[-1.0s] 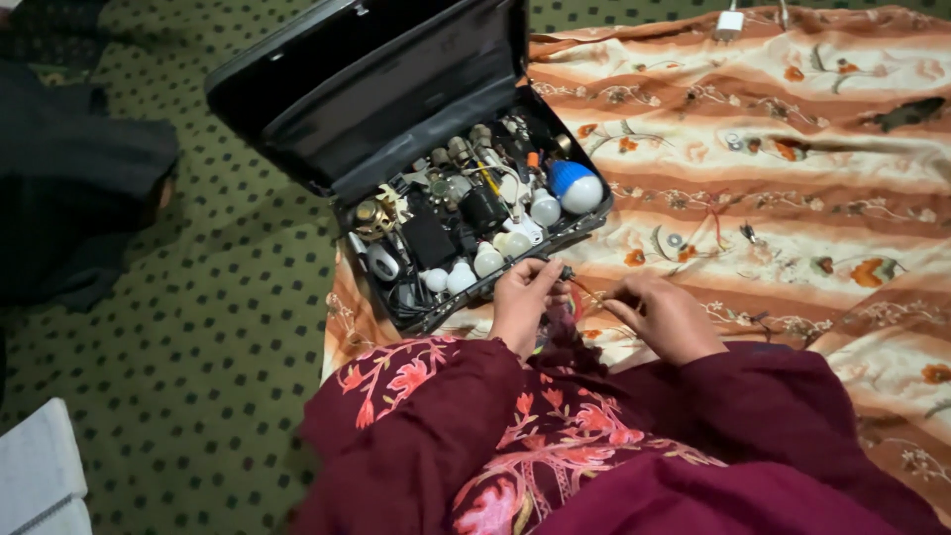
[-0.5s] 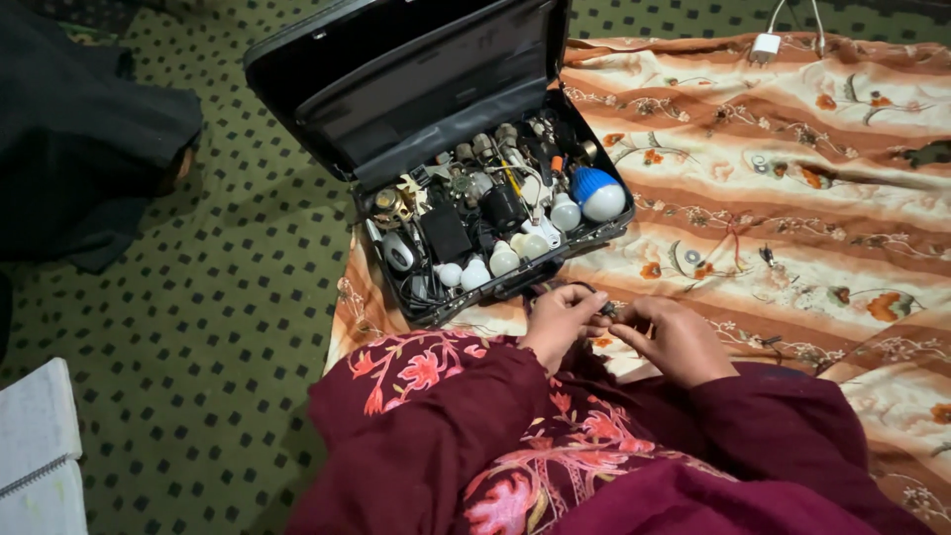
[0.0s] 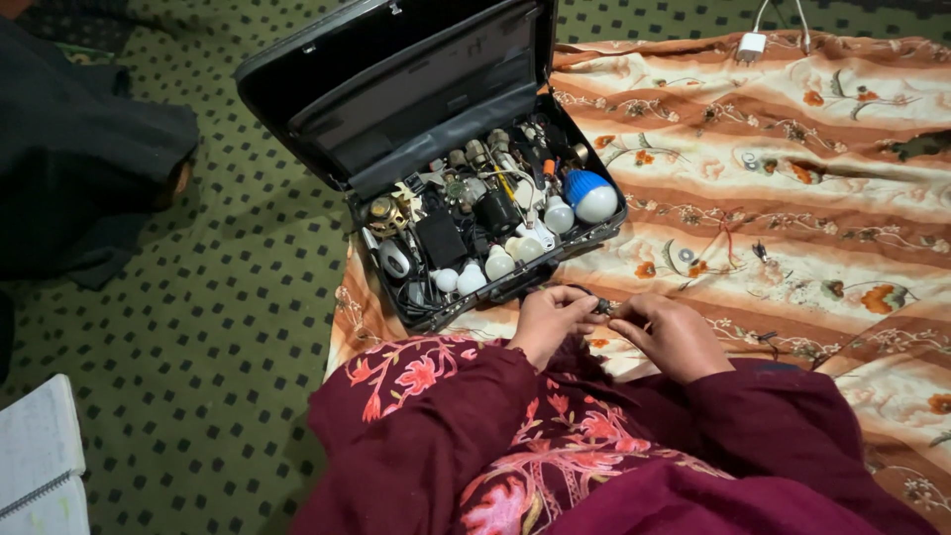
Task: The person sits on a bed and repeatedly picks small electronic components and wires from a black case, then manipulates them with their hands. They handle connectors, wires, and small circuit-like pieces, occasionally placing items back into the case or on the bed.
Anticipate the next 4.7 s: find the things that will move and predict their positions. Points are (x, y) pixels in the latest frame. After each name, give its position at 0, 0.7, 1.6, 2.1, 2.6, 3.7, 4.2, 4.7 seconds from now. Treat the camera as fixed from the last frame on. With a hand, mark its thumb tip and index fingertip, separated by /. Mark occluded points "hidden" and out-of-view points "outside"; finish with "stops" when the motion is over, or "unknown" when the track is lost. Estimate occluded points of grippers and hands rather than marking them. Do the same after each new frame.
coiled black cable with connector: (597, 305) (584, 297) (425, 259) (412, 234) hidden hidden hidden hidden
purple cloth with green stripes: (576, 358) (576, 358) (576, 358) (576, 358) (576, 358) (680, 263) (779, 349) (903, 457)
left hand: (597, 300)/(594, 299) (600, 303)/(593, 287) (419, 239)/(411, 233) (412, 222)/(404, 219) (409, 231)/(410, 225) (485, 254)/(491, 247) (585, 392)/(601, 374) (570, 391)/(563, 392)
right hand: (613, 326)/(617, 321) (609, 320)/(608, 321) (434, 272)/(444, 268) (413, 246)/(427, 243) (430, 252)/(436, 251) (721, 264)/(730, 238) unknown

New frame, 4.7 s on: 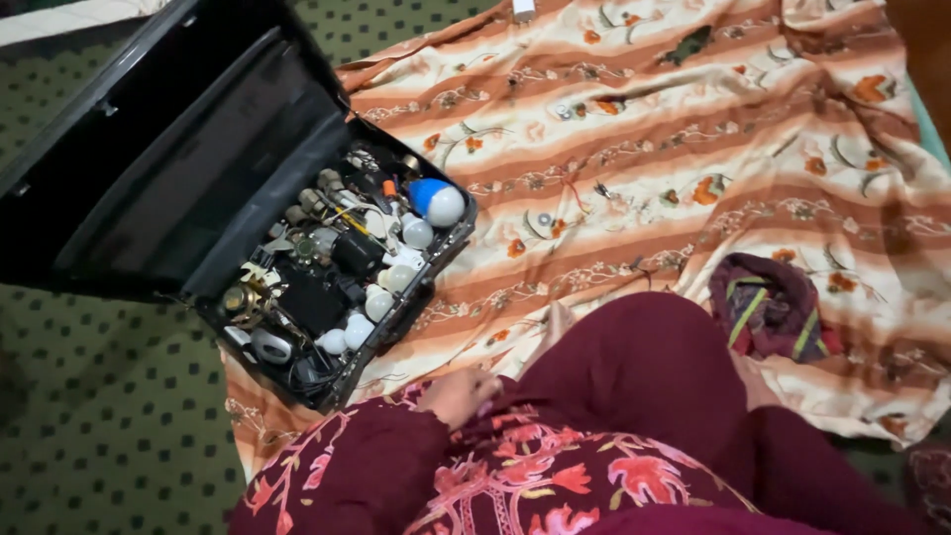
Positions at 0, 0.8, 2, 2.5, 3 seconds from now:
short thin black wire: (646, 276) hidden (637, 275) (702, 244) (567, 280)
left hand: (496, 389)/(493, 391) (486, 379)/(470, 367) (520, 347)/(519, 345) (537, 374)/(537, 375) (564, 308)/(557, 274)
right hand: (740, 359)/(727, 339) (705, 390)/(712, 393) (640, 275)/(642, 259) (710, 204)/(695, 206) (571, 239)/(558, 238)

